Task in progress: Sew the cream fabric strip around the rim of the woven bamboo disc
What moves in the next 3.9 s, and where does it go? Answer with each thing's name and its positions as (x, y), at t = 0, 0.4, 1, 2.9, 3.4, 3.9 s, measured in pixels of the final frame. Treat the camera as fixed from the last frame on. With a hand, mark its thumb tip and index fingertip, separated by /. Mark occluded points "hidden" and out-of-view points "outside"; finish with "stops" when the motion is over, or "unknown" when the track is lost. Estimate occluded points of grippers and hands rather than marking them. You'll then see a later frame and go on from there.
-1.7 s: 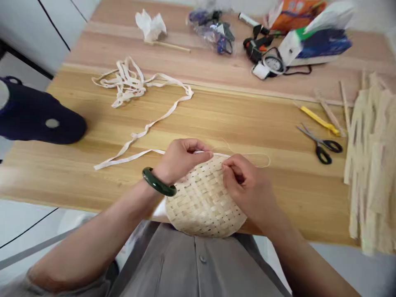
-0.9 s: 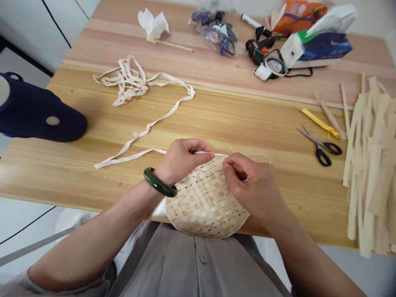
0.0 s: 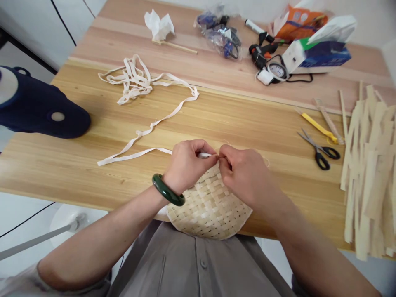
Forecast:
right hand: (225, 162)/(224, 169) (224, 166)/(228, 173) (243, 145)/(234, 142) unknown

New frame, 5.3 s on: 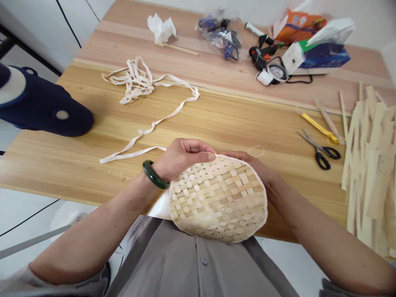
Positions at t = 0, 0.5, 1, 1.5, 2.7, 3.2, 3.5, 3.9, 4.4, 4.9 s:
sewing needle with thread: hidden hidden hidden hidden (247, 142) (229, 151) (229, 152) stops
left hand: (219, 157)/(215, 156) (219, 156)/(216, 156) (220, 155)/(215, 156) (223, 156)/(220, 155) (222, 151)/(221, 160) (224, 155)/(220, 159) (224, 156)/(220, 159) (224, 158)/(221, 160) (227, 159)/(223, 161) (228, 159)/(225, 161)
right hand: (220, 166)/(215, 163) (222, 171)/(219, 161) (233, 159)/(234, 155) (232, 144)/(234, 146) (249, 141)/(242, 141) (235, 151)/(230, 155) (234, 153)/(227, 157) (236, 153)/(230, 158) (235, 155)/(230, 158) (233, 155)/(228, 159)

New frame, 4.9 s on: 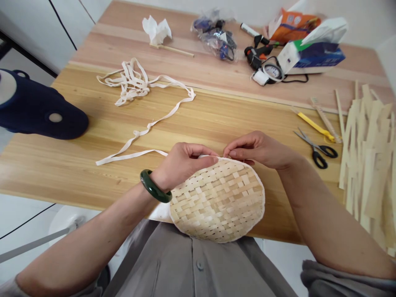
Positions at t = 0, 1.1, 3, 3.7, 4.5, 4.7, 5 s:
woven bamboo disc: (217, 200) (220, 204) (203, 196) (199, 196) stops
sewing needle with thread: (223, 156) (219, 159) (258, 159) (206, 159) stops
left hand: (222, 159)/(220, 162) (222, 163)/(220, 164) (196, 151)/(197, 160) (200, 154)/(198, 159) (199, 154)/(198, 160) stops
right hand: (228, 156)/(223, 160) (222, 158)/(221, 159) (250, 163)/(241, 156) (211, 162)/(204, 163) (212, 164)/(205, 164) (211, 164)/(204, 163) (212, 164)/(206, 171)

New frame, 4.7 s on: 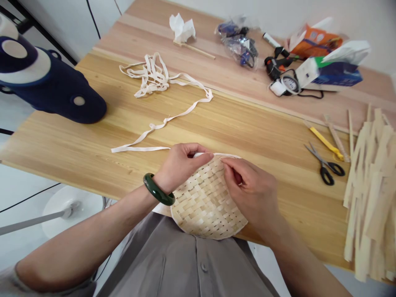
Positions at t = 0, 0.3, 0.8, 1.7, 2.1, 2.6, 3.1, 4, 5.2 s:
woven bamboo disc: (210, 196) (210, 196) (209, 197) (223, 202) (224, 202) (218, 201) (219, 198) (231, 196) (225, 196)
sewing needle with thread: (222, 161) (221, 161) (225, 162) (225, 155) (252, 135) (300, 139) (349, 143) (247, 157) (241, 158)
left hand: (215, 155)/(212, 160) (214, 156)/(211, 161) (216, 158)/(213, 164) (229, 163)/(225, 164) (230, 162)/(224, 166) (223, 159)/(219, 165) (226, 157)/(223, 159) (223, 149)/(226, 141) (216, 154)/(217, 152)
right hand: (228, 166)/(219, 164) (228, 166)/(220, 172) (230, 167)/(231, 170) (228, 156)/(227, 163) (256, 125)/(261, 128) (395, 141)/outside (344, 141)/(349, 145) (248, 161)/(245, 167) (242, 164)/(239, 167)

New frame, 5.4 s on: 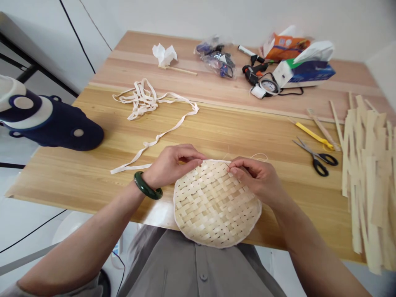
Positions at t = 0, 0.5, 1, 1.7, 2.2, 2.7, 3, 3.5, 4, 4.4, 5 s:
sewing needle with thread: (229, 160) (230, 166) (232, 167) (231, 168) stops
left hand: (205, 162)/(210, 162) (206, 161)/(212, 161) (204, 161)/(207, 163) (215, 160)/(205, 165) (215, 160)/(214, 165) (214, 157)/(216, 164) (209, 164)/(208, 164) (203, 165)/(207, 163) (198, 174)/(207, 168) (208, 163)/(205, 166) (214, 166)/(215, 167)

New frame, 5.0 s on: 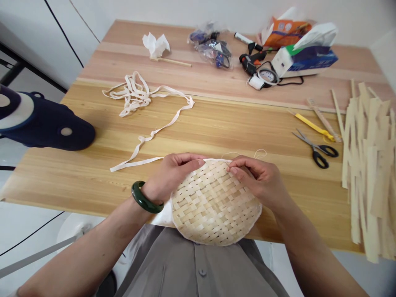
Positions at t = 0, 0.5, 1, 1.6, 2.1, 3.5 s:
woven bamboo disc: (217, 202) (215, 203) (216, 203) (216, 207) (215, 212) (222, 215)
sewing needle with thread: (228, 166) (227, 166) (227, 168) (227, 170) (243, 155) (225, 169)
left hand: (210, 162)/(211, 163) (213, 161)/(207, 164) (214, 164)/(213, 164) (216, 164)/(211, 168) (216, 169)/(211, 172) (221, 173)/(216, 176)
right hand: (230, 169)/(229, 172) (229, 169)/(228, 172) (229, 170)/(228, 173) (229, 174)/(228, 176) (241, 160)/(238, 163) (230, 171)/(224, 173)

